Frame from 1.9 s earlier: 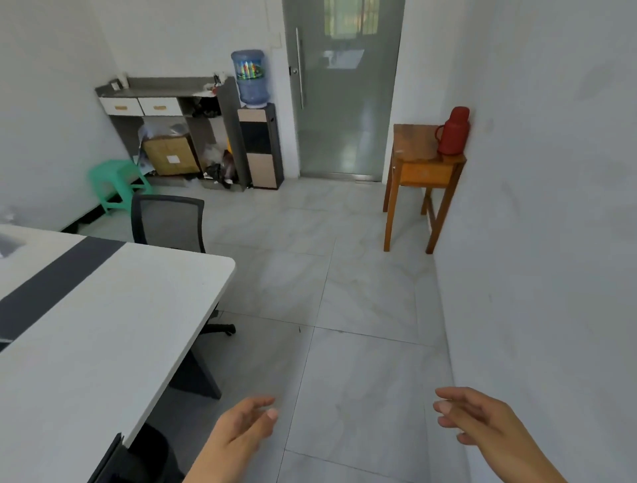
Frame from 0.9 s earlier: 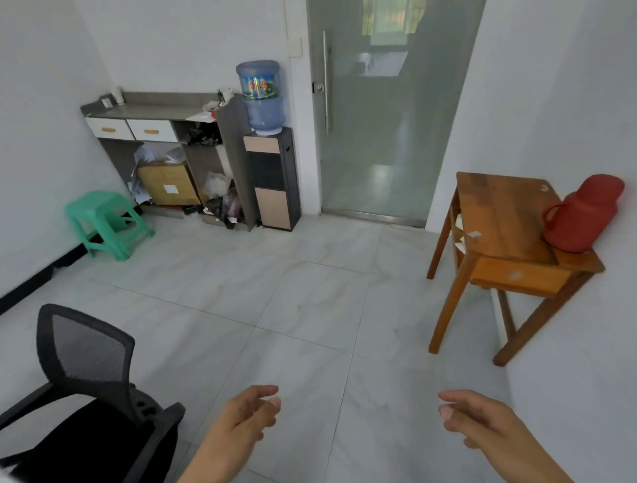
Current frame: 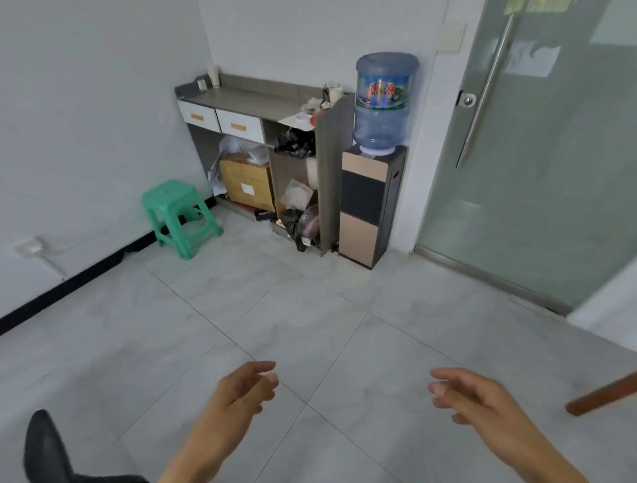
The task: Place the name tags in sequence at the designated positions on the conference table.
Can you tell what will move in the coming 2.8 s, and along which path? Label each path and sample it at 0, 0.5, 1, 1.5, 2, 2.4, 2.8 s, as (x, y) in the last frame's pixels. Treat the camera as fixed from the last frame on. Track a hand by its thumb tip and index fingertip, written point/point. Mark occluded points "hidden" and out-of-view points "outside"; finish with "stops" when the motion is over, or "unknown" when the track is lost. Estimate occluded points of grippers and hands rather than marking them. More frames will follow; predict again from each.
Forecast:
left hand: (273, 380)/(279, 372) (240, 221)/(241, 228) (192, 187)/(194, 187) (192, 137)/(194, 136) (156, 135)/(157, 134) (79, 144)/(80, 151) outside
right hand: (437, 396)/(427, 384) (327, 224)/(323, 223) (261, 169)/(258, 169) (247, 138)/(247, 138) (201, 120)/(200, 121) (129, 137)/(126, 138) (40, 160)/(37, 163)

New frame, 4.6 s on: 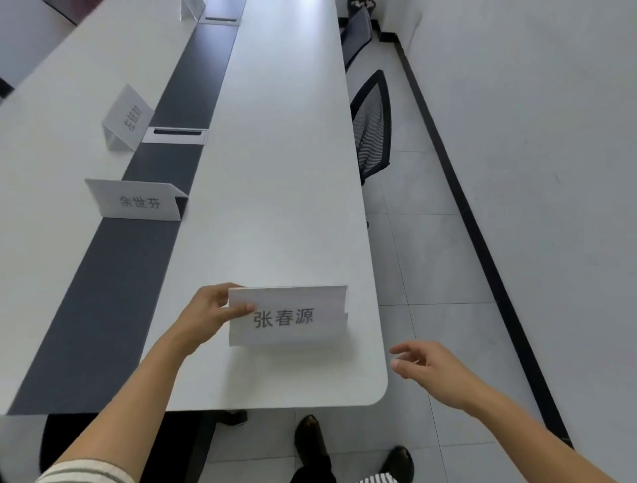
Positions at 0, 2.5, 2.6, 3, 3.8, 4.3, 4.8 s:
张春源 name tag: (288, 316) hidden (353, 117) (328, 116) (271, 117) (235, 138) (217, 134)
李国杰 name tag: hidden (462, 98) (449, 87) (395, 71) (335, 37) (301, 61) (304, 68)
right hand: (390, 360)/(386, 351) (492, 79)/(481, 87) (478, 70)/(467, 78) (411, 51)/(405, 61) (338, 15)/(333, 31) (301, 41)/(299, 47) (305, 48)/(303, 53)

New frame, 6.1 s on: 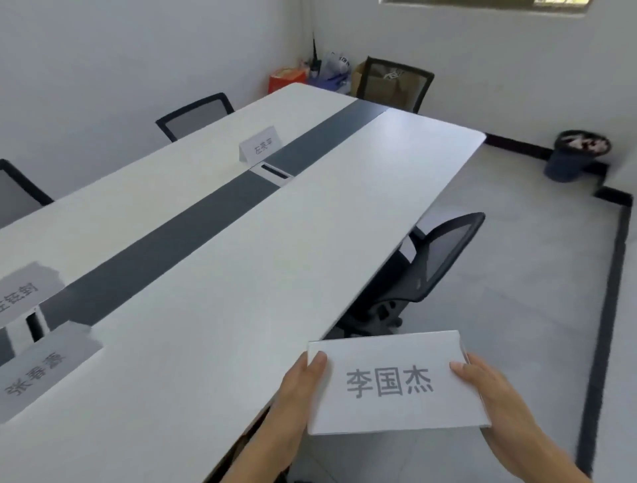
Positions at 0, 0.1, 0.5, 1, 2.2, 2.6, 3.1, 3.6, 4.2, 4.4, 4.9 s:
李国杰 name tag: (391, 382) (432, 376) (494, 289) (487, 189) (351, 167) (323, 169) (312, 162) stops
left hand: (327, 352)/(343, 354) (374, 347)/(383, 344) (445, 261)/(451, 268) (451, 169)/(453, 178) (349, 164)/(341, 162) (317, 167)/(310, 164) (315, 162)/(306, 149) (314, 164)/(305, 149) (344, 172)/(339, 176) (371, 193)/(369, 194) (532, 281)/(512, 294)
right hand: (448, 369)/(431, 366) (487, 366)/(472, 362) (549, 277)/(527, 284) (523, 171)/(507, 181) (384, 168)/(381, 163) (380, 177)/(379, 172) (381, 179)/(380, 173) (381, 179)/(380, 173) (388, 176)/(384, 172) (406, 177)/(405, 183) (467, 210)/(464, 214)

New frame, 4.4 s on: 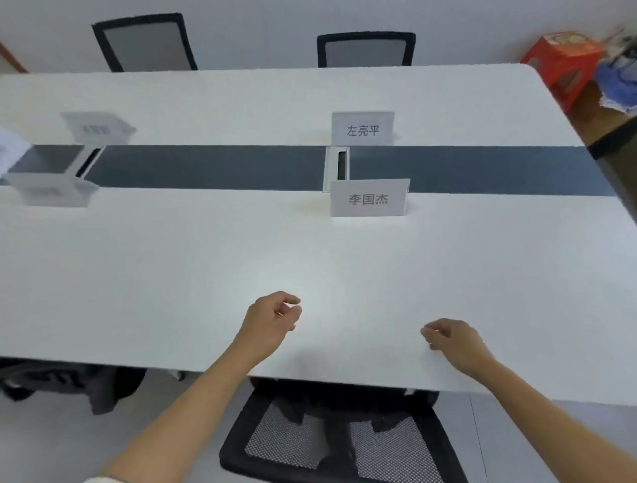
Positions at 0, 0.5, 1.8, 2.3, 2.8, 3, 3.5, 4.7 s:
left hand: (299, 309)/(303, 306) outside outside outside outside outside outside outside
right hand: (423, 330)/(423, 333) outside outside outside outside outside outside outside

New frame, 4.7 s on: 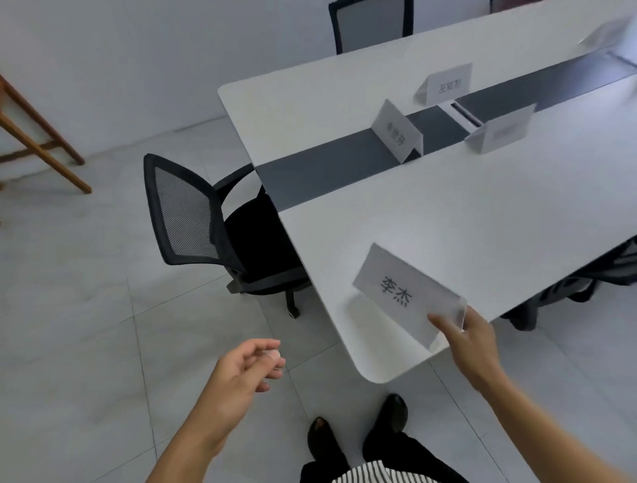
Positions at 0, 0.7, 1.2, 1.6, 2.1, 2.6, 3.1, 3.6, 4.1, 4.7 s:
李杰 name tag: (406, 294) outside outside outside outside outside outside outside outside outside
left hand: (272, 353)/(282, 345) (628, 434)/(586, 410) outside outside outside outside outside outside outside outside
right hand: (431, 315)/(431, 308) outside outside outside outside outside outside outside outside outside

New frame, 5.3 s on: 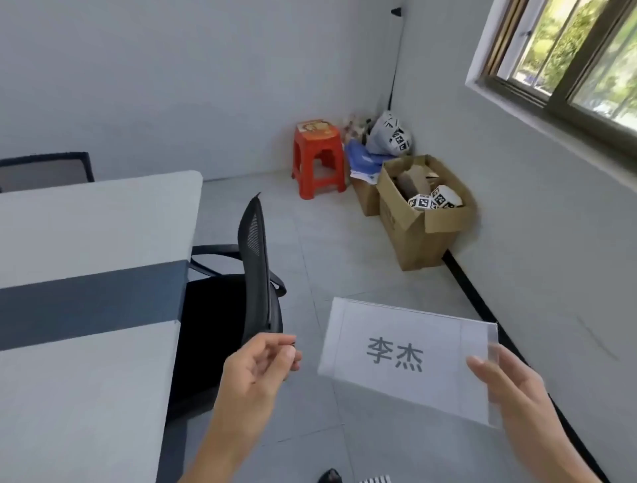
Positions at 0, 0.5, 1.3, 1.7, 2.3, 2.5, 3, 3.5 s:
李杰 name tag: (405, 357) (362, 215) (206, 174) (138, 224) (21, 275) (1, 292) outside (1, 303)
left hand: (288, 351)/(298, 346) (292, 241)/(297, 232) (172, 228)/(172, 223) (119, 293)/(117, 298) (112, 313)/(93, 341) stops
right hand: (476, 371)/(456, 362) (393, 202)/(386, 204) (215, 144)/(222, 164) (137, 200)/(135, 204) (32, 256)/(22, 254) (16, 271)/(0, 270) (9, 291)/outside (16, 290)/outside

